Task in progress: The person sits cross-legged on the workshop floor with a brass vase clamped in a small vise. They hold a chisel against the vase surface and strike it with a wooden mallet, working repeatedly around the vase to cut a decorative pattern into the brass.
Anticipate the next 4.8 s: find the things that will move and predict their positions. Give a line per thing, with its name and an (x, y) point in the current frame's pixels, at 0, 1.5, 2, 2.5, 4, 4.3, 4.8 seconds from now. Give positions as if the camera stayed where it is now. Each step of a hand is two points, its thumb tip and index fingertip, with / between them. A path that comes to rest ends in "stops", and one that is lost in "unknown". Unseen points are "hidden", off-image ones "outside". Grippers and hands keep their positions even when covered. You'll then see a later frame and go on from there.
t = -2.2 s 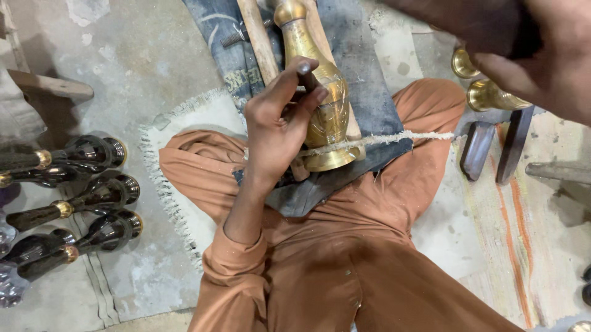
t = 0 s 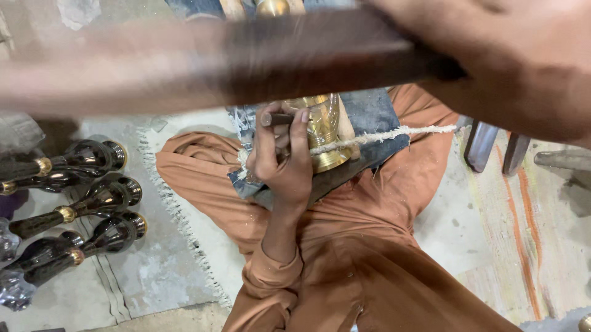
dark wooden mallet: (235, 63) (340, 66) (373, 18) (391, 57) (436, 91) (426, 90) (409, 95)
dark metal chisel: (280, 120) (284, 126) (296, 101) (323, 90) (357, 98) (359, 99) (353, 98)
left hand: (299, 113)/(288, 109) (300, 109)/(281, 94) (312, 104)/(296, 88) (333, 101)/(327, 67) (354, 115)/(390, 79) (347, 117)/(386, 92) (344, 114)/(373, 81)
right hand: (395, 52)/(356, 16) (461, 65)/(468, 38) (456, 66)/(460, 22) (450, 74)/(461, 21) (417, 140)/(443, 119) (432, 132)/(479, 100) (425, 131)/(478, 87)

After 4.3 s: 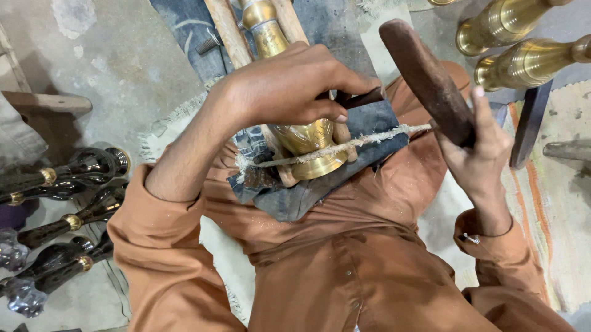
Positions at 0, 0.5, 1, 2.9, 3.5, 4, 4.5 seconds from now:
dark wooden mallet: (428, 83) (410, 90) (408, 49) hidden (470, 41) (482, 40) (554, 6)
dark metal chisel: (356, 99) (349, 98) (304, 86) (281, 99) (247, 89) (300, 79) (303, 78)
left hand: (344, 117)/(383, 90) (340, 115)/(369, 80) (319, 96)/(307, 63) (302, 104)/(282, 87) (273, 102)/(248, 67) (316, 94)/(303, 49) (319, 95)/(305, 54)
right hand: (435, 127)/(483, 93) (428, 126)/(481, 80) (466, 91)/(477, 28) unknown

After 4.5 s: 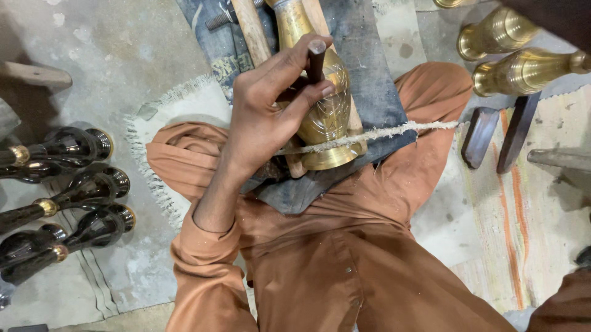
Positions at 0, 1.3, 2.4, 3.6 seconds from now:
dark wooden mallet: (559, 17) (590, 17) (568, 34) (430, 93)
dark metal chisel: (315, 66) (317, 75) (324, 86) (336, 98)
left hand: (329, 85)/(321, 41) (325, 93)/(322, 53) (326, 106)/(332, 68) (333, 115)/(347, 82)
right hand: (529, 82)/(563, 21) (519, 62)/outside (512, 76)/(539, 9) (491, 112)/(517, 86)

